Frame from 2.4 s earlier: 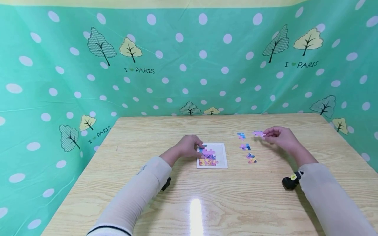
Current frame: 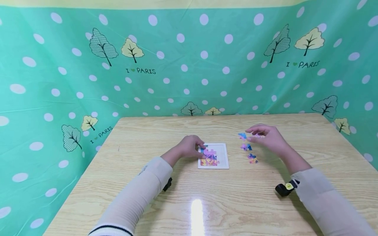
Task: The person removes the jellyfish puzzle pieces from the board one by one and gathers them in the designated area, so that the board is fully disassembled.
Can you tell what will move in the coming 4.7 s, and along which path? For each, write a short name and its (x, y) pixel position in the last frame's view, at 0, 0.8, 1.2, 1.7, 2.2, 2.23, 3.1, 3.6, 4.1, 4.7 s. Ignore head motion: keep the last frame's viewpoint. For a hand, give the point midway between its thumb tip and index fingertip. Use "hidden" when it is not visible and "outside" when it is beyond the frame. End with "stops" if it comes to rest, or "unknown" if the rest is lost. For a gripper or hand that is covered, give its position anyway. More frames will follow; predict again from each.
pink and purple puzzle piece: (212, 155) (212, 155) (212, 155) (212, 155) (212, 154) (212, 154) (212, 153) (218, 150) (224, 148) (234, 148)
right hand: (246, 135) (229, 144) (220, 147) (212, 152) (211, 154) (211, 154) (212, 151) (218, 148) (225, 145) (234, 145)

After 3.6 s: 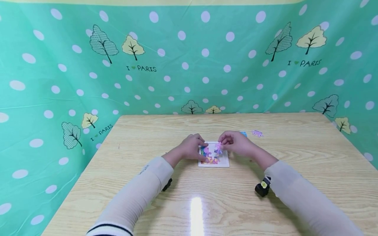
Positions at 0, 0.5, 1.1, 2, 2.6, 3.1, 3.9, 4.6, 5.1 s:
pink and purple puzzle piece: (219, 149) (225, 147) (235, 146) (253, 142) (263, 140) (262, 141) (263, 143) stops
right hand: (218, 146) (225, 144) (235, 144) (254, 139) (263, 137) (262, 140) (264, 141) (266, 137) (262, 137)

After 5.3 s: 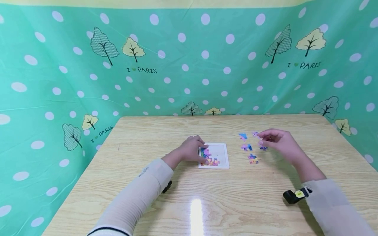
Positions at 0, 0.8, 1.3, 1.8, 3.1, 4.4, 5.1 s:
orange and pink puzzle piece: (213, 162) (213, 162) (213, 162) (213, 162) (214, 162) (214, 161) (224, 157)
right hand: (258, 139) (239, 147) (227, 152) (218, 159) (215, 164) (215, 162) (228, 158)

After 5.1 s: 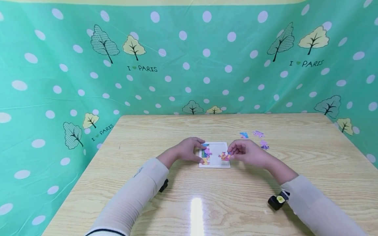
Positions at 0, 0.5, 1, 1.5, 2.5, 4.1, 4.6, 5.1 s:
orange and pink puzzle piece: (225, 156) (238, 156) (250, 156) (263, 152) (270, 158) stops
right hand: (229, 157) (241, 156) (252, 155) (265, 151) (273, 159) (270, 151) (258, 149) (245, 149)

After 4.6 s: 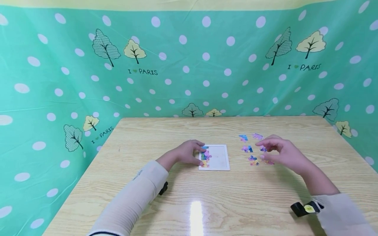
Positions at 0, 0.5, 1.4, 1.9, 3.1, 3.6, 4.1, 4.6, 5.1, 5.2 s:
right hand: (257, 151) (244, 151) (216, 150) (209, 154) (207, 156) (207, 155) (206, 155) (206, 153) (212, 152) (214, 152)

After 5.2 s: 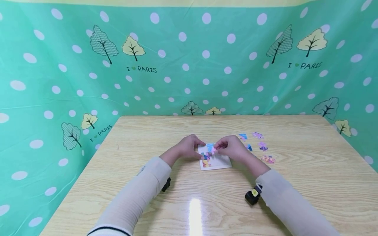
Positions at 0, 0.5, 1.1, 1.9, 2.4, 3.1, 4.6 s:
blue and pink corner puzzle piece: (211, 148) (218, 148) (226, 146) (243, 142) (253, 138) (270, 133) (273, 135)
right hand: (214, 151) (220, 151) (229, 149) (245, 144) (256, 141) (272, 136) (275, 137)

